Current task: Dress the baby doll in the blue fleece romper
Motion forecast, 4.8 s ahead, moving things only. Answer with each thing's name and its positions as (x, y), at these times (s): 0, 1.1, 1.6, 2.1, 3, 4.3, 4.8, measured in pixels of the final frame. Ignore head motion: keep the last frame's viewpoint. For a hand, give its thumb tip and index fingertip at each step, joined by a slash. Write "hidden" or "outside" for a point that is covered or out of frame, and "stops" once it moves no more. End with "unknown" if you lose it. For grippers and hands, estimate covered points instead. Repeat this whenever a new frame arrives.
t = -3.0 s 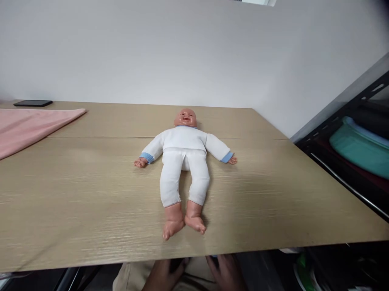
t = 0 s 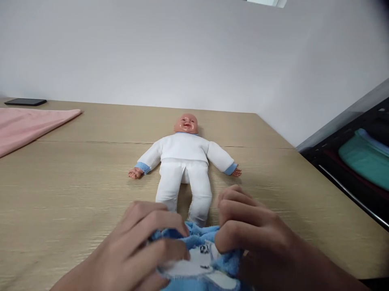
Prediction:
blue fleece romper: (194, 260) (198, 247) (187, 252) (185, 266) (177, 258) (171, 252) (175, 231)
left hand: (185, 288)/(192, 253) (181, 242)/(193, 203) (158, 269)/(185, 239) outside/(188, 252) (167, 250)/(167, 238) (156, 250)/(155, 217) (157, 243)/(158, 210)
right hand: (212, 249)/(227, 261) outside/(203, 267) outside/(173, 241) (188, 261)/(163, 239) (184, 242)/(176, 236) (185, 256)/(178, 239) (184, 243)/(176, 234)

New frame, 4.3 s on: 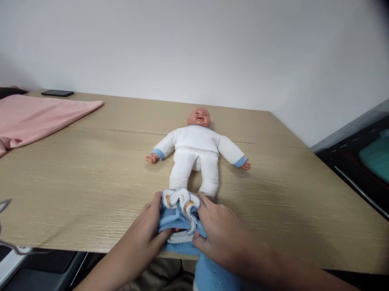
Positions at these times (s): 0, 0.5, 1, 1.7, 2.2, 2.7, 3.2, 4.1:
blue fleece romper: (184, 226) (188, 208) (200, 197) (200, 205) (218, 199) (220, 194) (220, 197) (217, 185)
left hand: (171, 223)/(170, 197) (173, 215)/(174, 189) (178, 194)/(183, 182) (169, 179)/(166, 184) (216, 199)/(215, 165) (220, 174)/(219, 173) (215, 198)/(223, 193) (213, 191)/(212, 186)
right hand: (196, 230)/(189, 218) (196, 219)/(189, 211) (193, 198)/(186, 183) (222, 212)/(213, 199) (220, 173)/(211, 172) (234, 170)/(216, 168) (230, 182)/(216, 190) (224, 193)/(216, 178)

